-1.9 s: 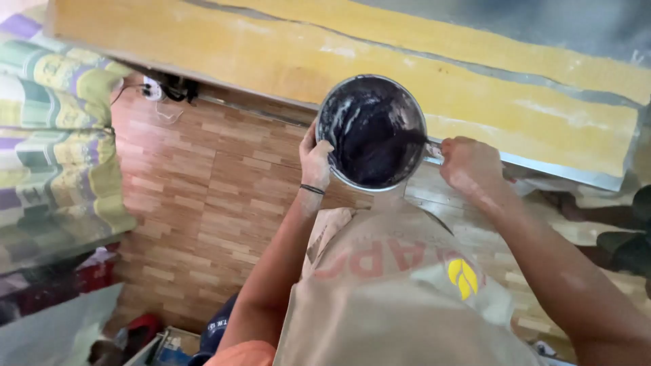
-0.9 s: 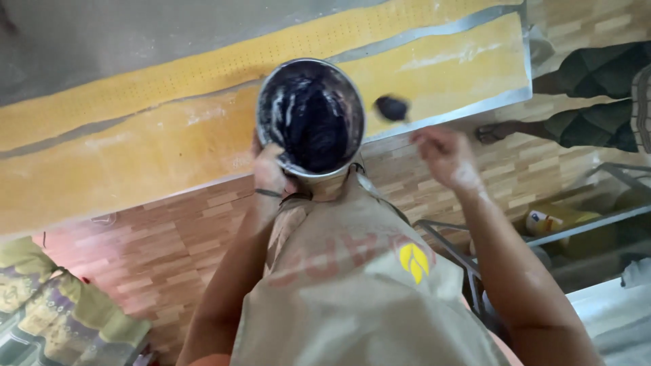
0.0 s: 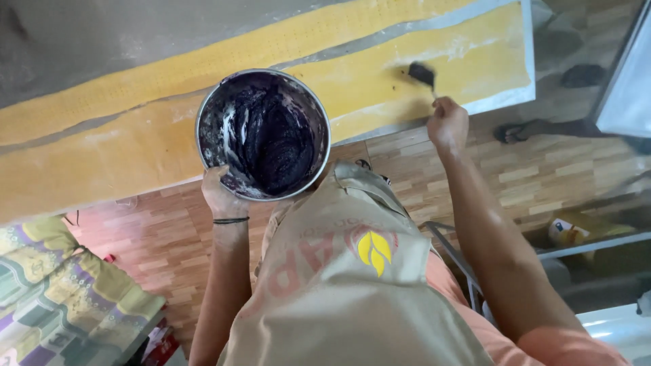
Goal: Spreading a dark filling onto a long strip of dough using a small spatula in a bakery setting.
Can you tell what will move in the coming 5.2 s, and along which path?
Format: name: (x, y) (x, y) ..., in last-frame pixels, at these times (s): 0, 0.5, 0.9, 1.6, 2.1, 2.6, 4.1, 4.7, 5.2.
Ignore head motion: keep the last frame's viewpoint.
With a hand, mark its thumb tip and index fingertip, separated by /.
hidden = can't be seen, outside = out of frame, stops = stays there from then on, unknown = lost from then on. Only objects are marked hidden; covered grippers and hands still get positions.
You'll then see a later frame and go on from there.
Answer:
metal bowl of dark filling: (262, 134) (278, 137) (276, 137) (313, 103) (320, 105) (247, 131) (282, 105) (262, 125) (275, 135)
small metal spoon-like spatula: (431, 87) (446, 91) (470, 84) (342, 156) (334, 162) (380, 94) (305, 152) (413, 95) (433, 86)
left hand: (230, 169)/(222, 164) (244, 164)/(233, 154) (239, 166)/(227, 159) (288, 127)/(271, 104) (287, 125)/(276, 113) (222, 160)/(211, 151) (260, 116)/(246, 99) (224, 157)/(219, 147) (243, 163)/(232, 146)
right hand: (441, 105)/(434, 104) (456, 105)/(449, 104) (478, 99)/(474, 96) (354, 164)/(351, 162) (351, 169)/(342, 171) (399, 118)/(394, 105) (316, 160)/(317, 160) (428, 124)/(418, 115) (442, 106)/(437, 102)

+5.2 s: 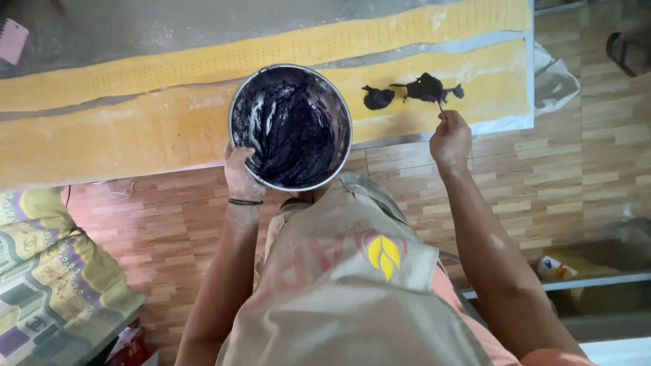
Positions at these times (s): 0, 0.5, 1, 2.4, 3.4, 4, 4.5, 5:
metal bowl of dark filling: (290, 127) (315, 101) (314, 94) (259, 164) (251, 126) (175, 147) (140, 172) (148, 157)
small metal spoon-like spatula: (438, 103) (399, 106) (336, 155) (501, 94) (293, 179) (300, 121) (329, 119) (348, 111)
left hand: (257, 149)/(247, 132) (279, 120)/(267, 101) (285, 107)/(275, 82) (230, 191)/(225, 177) (221, 141)/(216, 125) (146, 168)/(141, 163) (111, 207)/(110, 213) (117, 187)/(116, 179)
right hand: (446, 122)/(441, 118) (412, 127)/(405, 122) (348, 163)/(341, 161) (500, 112)/(495, 108) (308, 185)/(304, 184) (313, 147)/(304, 138) (342, 140)/(338, 133) (356, 128)/(348, 127)

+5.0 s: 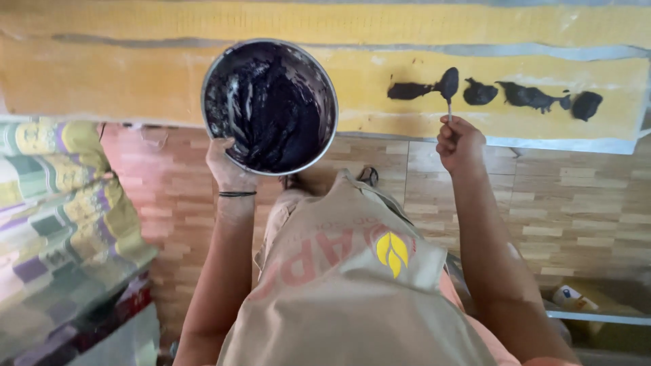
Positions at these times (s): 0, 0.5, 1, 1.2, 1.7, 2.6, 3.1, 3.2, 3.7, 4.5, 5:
metal bowl of dark filling: (270, 107) (281, 83) (284, 94) (236, 90) (175, 110) (240, 79) (238, 87) (215, 89) (118, 114) (116, 109) (139, 104)
small metal spoon-like spatula: (449, 101) (332, 125) (273, 150) (300, 116) (352, 103) (301, 107) (250, 140) (249, 122) (281, 98) (279, 98) (272, 80)
left hand: (234, 132)/(233, 123) (248, 101)/(235, 75) (251, 99)/(243, 84) (203, 101)/(198, 98) (129, 126)/(140, 124) (210, 94)/(194, 73) (208, 101)/(201, 91) (186, 106)/(179, 98) (91, 136)/(80, 126) (88, 133)/(75, 121) (106, 131)/(91, 117)
right hand: (452, 121)/(444, 118) (338, 126)/(336, 122) (283, 162)/(278, 163) (315, 145)/(305, 138) (362, 125)/(360, 117) (307, 117)/(314, 119) (263, 151)/(259, 154) (265, 143)/(260, 143) (295, 123)/(289, 111) (291, 111)/(291, 110) (286, 100)/(281, 99)

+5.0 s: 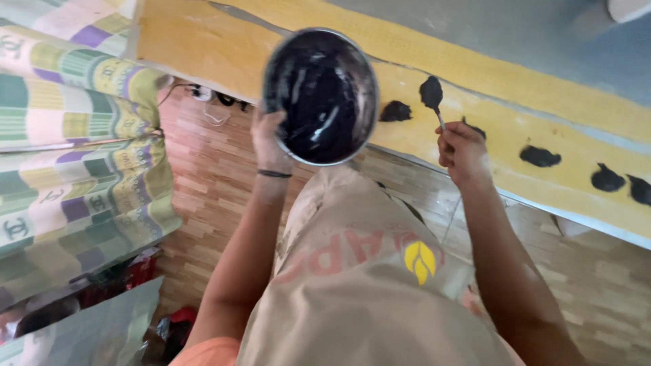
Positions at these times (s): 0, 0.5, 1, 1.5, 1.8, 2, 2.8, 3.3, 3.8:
metal bowl of dark filling: (320, 97) (325, 65) (292, 61) (205, 44) (201, 48) (200, 50) (199, 55) (199, 59) (205, 66)
small metal spoon-like spatula: (437, 110) (375, 114) (288, 112) (348, 104) (342, 93) (350, 105) (359, 102) (361, 98) (389, 119)
left hand: (281, 112)/(271, 94) (291, 80)/(281, 44) (254, 76)/(244, 64) (166, 67)/(162, 48) (153, 56)/(156, 39) (153, 54)/(157, 36) (159, 56)/(162, 43) (161, 62)/(161, 49) (166, 71)/(167, 56)
right hand: (444, 132)/(438, 129) (388, 137)/(390, 129) (296, 124)/(290, 124) (349, 130)/(351, 119) (347, 114)/(343, 105) (351, 126)/(351, 120) (360, 125)/(356, 116) (361, 118)/(355, 112) (390, 135)/(388, 134)

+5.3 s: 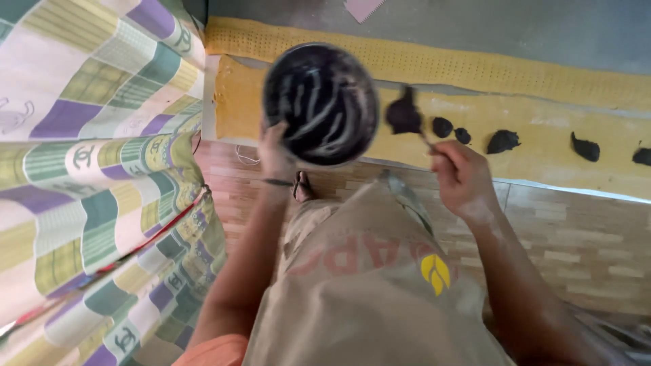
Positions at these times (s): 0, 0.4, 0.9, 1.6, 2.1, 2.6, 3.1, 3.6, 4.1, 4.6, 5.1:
metal bowl of dark filling: (320, 104) (266, 110) (270, 116) (329, 110) (331, 112) (329, 115) (340, 124) (248, 98) (230, 136) (259, 129) (281, 107)
small metal spoon-like spatula: (422, 135) (397, 139) (412, 139) (358, 159) (365, 138) (342, 136) (344, 124) (388, 130) (368, 127) (365, 132) (325, 153)
left hand: (283, 121)/(267, 107) (223, 125)/(227, 113) (230, 128)/(233, 123) (295, 118)/(279, 90) (299, 118)/(283, 87) (295, 114)/(282, 83) (302, 119)/(295, 89) (216, 100)/(208, 95) (185, 157)/(181, 142) (227, 139)/(214, 115) (249, 125)/(235, 96)
right hand: (437, 154)/(429, 155) (402, 166)/(403, 155) (416, 156)/(414, 153) (364, 173)/(368, 167) (372, 143)/(371, 131) (347, 145)/(343, 139) (349, 132)/(346, 123) (400, 153)/(392, 146) (375, 152)/(374, 140) (375, 151)/(365, 148) (333, 171)/(333, 161)

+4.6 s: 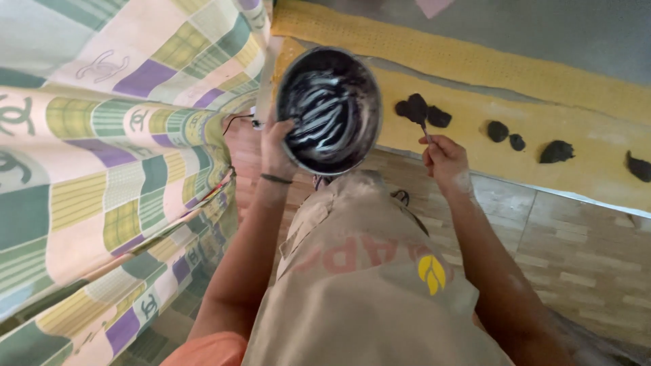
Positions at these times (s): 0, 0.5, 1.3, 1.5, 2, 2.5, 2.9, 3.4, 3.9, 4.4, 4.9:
metal bowl of dark filling: (329, 110) (360, 89) (375, 88) (381, 85) (383, 88) (362, 104) (374, 111) (341, 107) (272, 119) (271, 114) (252, 109)
small metal spoon-like spatula: (423, 126) (386, 141) (429, 99) (400, 137) (360, 152) (401, 110) (425, 114) (403, 106) (399, 115) (394, 104) (393, 116)
left hand: (297, 115)/(285, 90) (325, 103)/(314, 72) (337, 101)/(330, 56) (348, 106)/(338, 57) (348, 99)/(341, 66) (309, 112)/(306, 95) (346, 138)/(321, 94) (312, 136)/(293, 109) (244, 147)/(223, 119) (241, 138)/(225, 112) (222, 136)/(206, 111)
right hand: (431, 146)/(421, 142) (393, 160)/(392, 150) (440, 122)/(443, 120) (408, 161)/(413, 157) (370, 161)/(363, 173) (412, 125)/(407, 122) (431, 133)/(430, 134) (417, 129)/(414, 127) (406, 141)/(405, 129) (401, 129)/(397, 121) (402, 125)/(405, 129)

